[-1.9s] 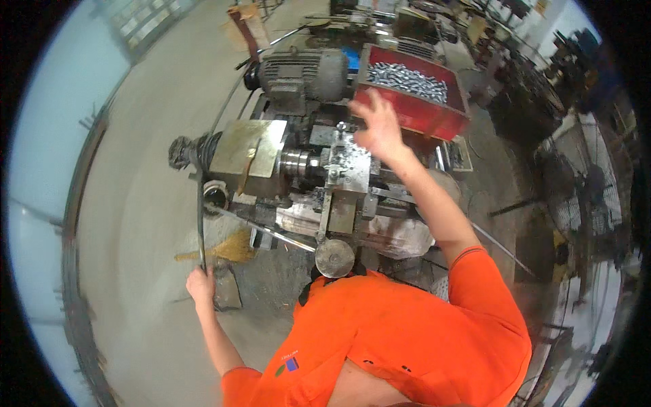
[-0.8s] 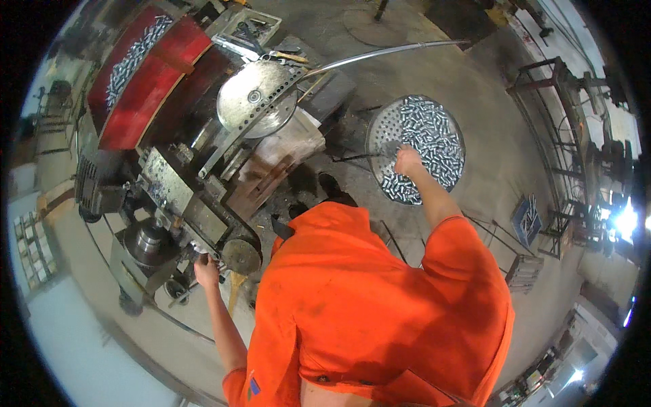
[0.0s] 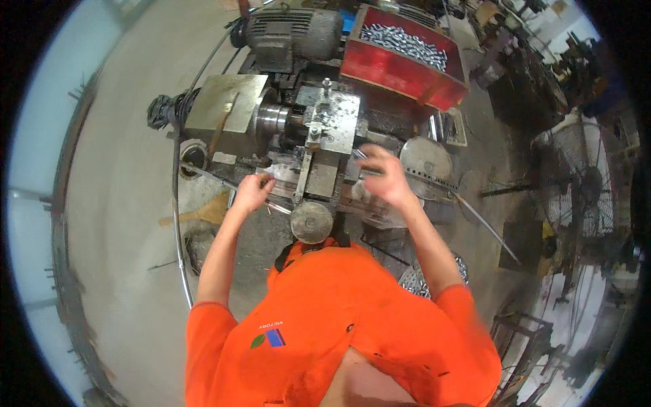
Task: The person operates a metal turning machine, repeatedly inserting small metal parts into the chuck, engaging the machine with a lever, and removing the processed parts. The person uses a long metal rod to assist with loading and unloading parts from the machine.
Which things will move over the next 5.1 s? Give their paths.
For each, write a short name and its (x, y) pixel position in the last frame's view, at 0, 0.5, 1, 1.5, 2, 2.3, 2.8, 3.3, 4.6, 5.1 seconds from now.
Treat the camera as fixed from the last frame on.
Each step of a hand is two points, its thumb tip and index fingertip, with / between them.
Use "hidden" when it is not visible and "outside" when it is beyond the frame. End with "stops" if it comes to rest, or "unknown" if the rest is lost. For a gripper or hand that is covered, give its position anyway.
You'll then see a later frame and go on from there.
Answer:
long steel chuck lever: (176, 219) (176, 219) (159, 201) (145, 194) (155, 207) stops
steel feed lever with large disc: (486, 226) (486, 226) (486, 226) (486, 226) (486, 226) (485, 228) (447, 252) (422, 253) (485, 230) (485, 230)
small cylindrical metal part: (359, 154) (294, 123) stops
left hand: (273, 181)/(271, 179) (171, 235)/(169, 235) (165, 237)/(161, 235) (163, 201)/(157, 198) (235, 202)/(230, 201) (219, 205)/(213, 199) (224, 173)/(227, 185) (223, 175)/(226, 186) (251, 205)/(243, 204) (241, 213)/(237, 212)
right hand: (367, 180)/(362, 165) (301, 133)/(302, 129) (299, 129)/(305, 128) (328, 138)/(326, 126) (440, 221)/(442, 213) (475, 237)/(486, 222) (442, 267)/(449, 265) (412, 271)/(414, 271) (403, 281)/(405, 278) (401, 171)/(401, 155)

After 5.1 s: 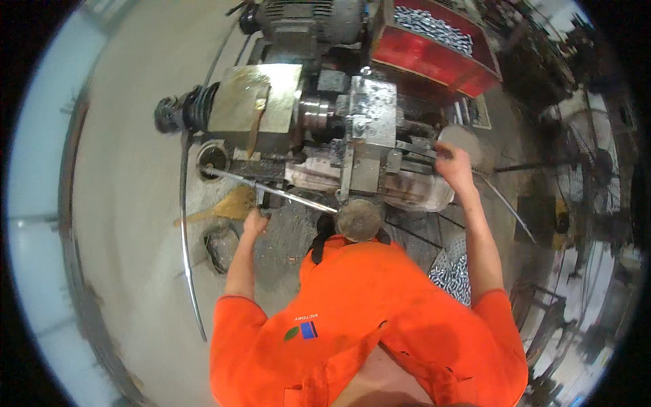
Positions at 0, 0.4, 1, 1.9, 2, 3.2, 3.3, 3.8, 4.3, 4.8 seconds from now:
long steel chuck lever: (183, 224) (183, 224) (223, 284) (224, 284) (223, 285) (209, 193) (212, 212) (216, 215) (215, 228) (208, 204)
small cylindrical metal part: hidden hidden hidden hidden hidden hidden hidden (446, 277) (437, 260) (447, 198)
left hand: (266, 211)/(262, 210) (172, 243)/(170, 243) (225, 270)/(232, 274) (221, 264)/(231, 265) (221, 264)/(231, 265) (217, 206)/(217, 205) (211, 215)/(211, 214) (197, 214)/(196, 214) (195, 232)/(190, 229) (211, 231)/(206, 229)
right hand: (440, 161)/(437, 143) (336, 123)/(336, 115) (328, 115)/(333, 106) (416, 40)/(426, 19) (415, 40)/(425, 19) (466, 119)/(471, 90) (481, 165)/(486, 144) (449, 276)/(449, 277) (440, 265)/(441, 265) (453, 217)/(452, 208)

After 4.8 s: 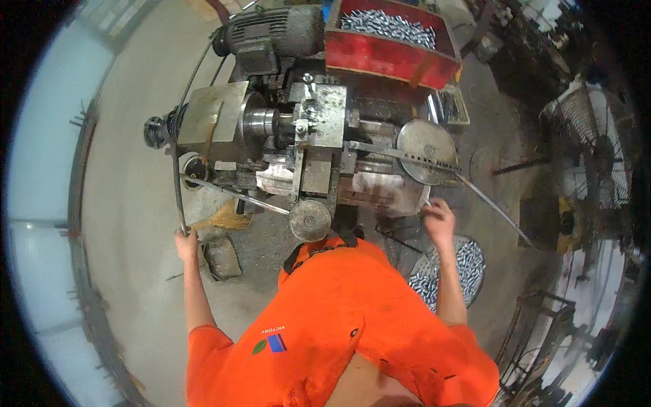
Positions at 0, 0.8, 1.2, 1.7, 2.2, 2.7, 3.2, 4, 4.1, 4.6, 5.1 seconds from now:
long steel chuck lever: (179, 201) (174, 217) (170, 212) (144, 218) (163, 220) stops
steel feed lever with large disc: (496, 209) (496, 209) (496, 209) (496, 209) (496, 209) (491, 202) (473, 232) (452, 237) (469, 231) (498, 202) (498, 202)
small cylindrical metal part: (427, 202) (290, 119) (299, 119) (296, 119) (290, 121) (285, 123) stops
left hand: (193, 231)/(190, 229) (208, 262)/(203, 264) (193, 252)/(190, 255) (159, 237)/(155, 233) (238, 208)/(232, 205) (220, 209)/(217, 206) (222, 180)/(227, 190) (219, 182)/(223, 197) (221, 183)/(226, 198) (220, 202)/(219, 207) (259, 205)/(253, 206)
right hand: (425, 219)/(424, 210) (291, 129)/(291, 125) (298, 126)/(302, 124) (297, 131)/(296, 122) (423, 225)/(426, 214) (491, 228)/(501, 210) (473, 243)/(477, 242) (450, 254)/(455, 251) (468, 241)/(475, 238) (454, 215)/(473, 201) (419, 277)/(420, 274)

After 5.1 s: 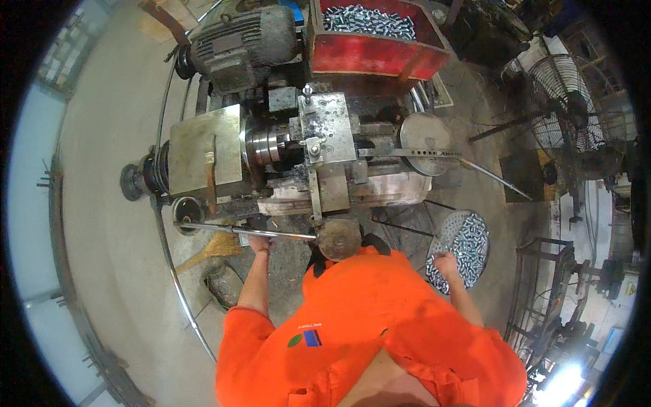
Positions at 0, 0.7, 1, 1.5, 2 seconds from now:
long steel chuck lever: (171, 270) (171, 270) (171, 270) (177, 286) (205, 282)
left hand: (260, 226)/(254, 228) (201, 244)/(199, 241) (171, 296)/(174, 299) (183, 306)/(193, 310) (218, 303)/(224, 309)
right hand: (433, 262)/(433, 258) (355, 343)/(331, 361) (341, 352)/(339, 342) (296, 153)/(296, 147) (304, 145)/(306, 136)

